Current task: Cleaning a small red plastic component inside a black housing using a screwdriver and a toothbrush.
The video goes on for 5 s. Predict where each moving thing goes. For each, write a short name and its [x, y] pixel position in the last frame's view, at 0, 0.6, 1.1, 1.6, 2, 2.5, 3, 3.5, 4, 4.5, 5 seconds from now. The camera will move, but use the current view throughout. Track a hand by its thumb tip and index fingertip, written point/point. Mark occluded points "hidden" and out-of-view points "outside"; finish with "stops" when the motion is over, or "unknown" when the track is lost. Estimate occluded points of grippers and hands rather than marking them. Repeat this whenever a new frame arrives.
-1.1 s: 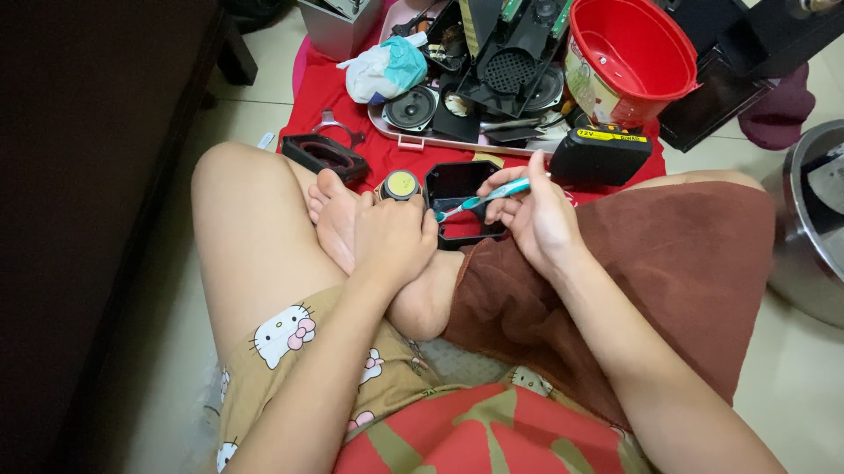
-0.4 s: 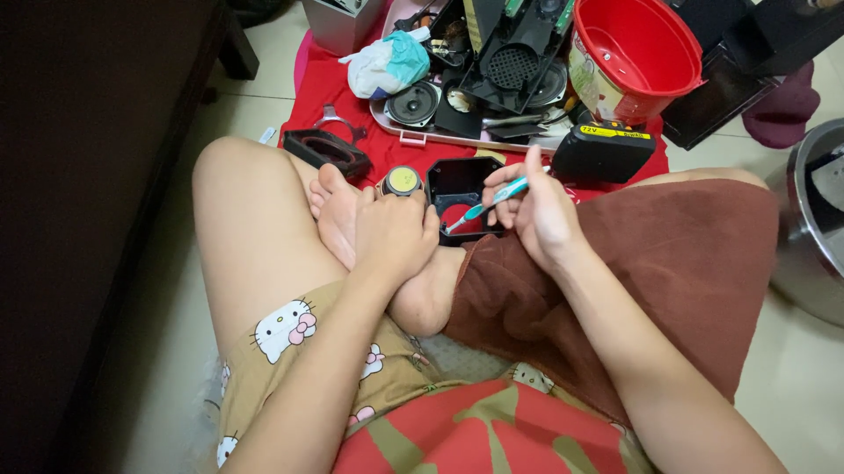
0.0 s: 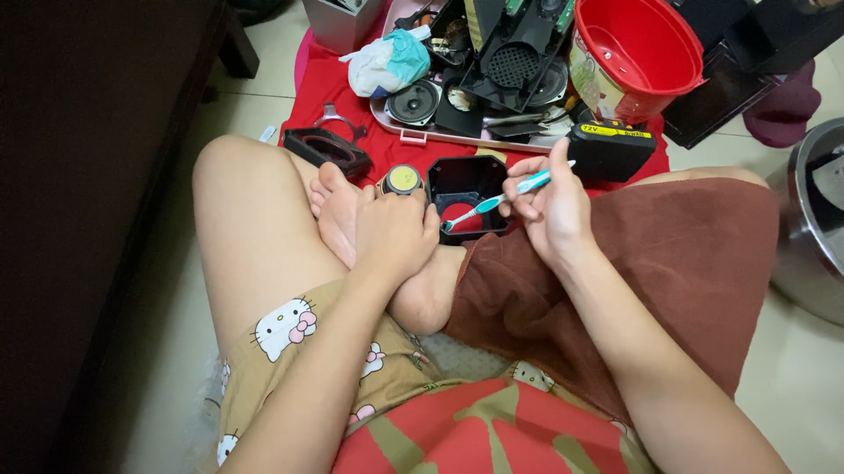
teal and white toothbrush: [505, 198] [495, 199] [494, 191] [498, 195] [492, 185] [493, 183] [489, 190] stops
right hand: [574, 138]/[516, 166] [540, 145]/[492, 177] [546, 144]/[497, 174] [552, 143]/[501, 176] [558, 142]/[503, 166] [562, 140]/[506, 164] [545, 144]/[495, 173] [527, 150]/[482, 177] [528, 149]/[480, 179] [516, 157]/[488, 184] [508, 161]/[480, 173]

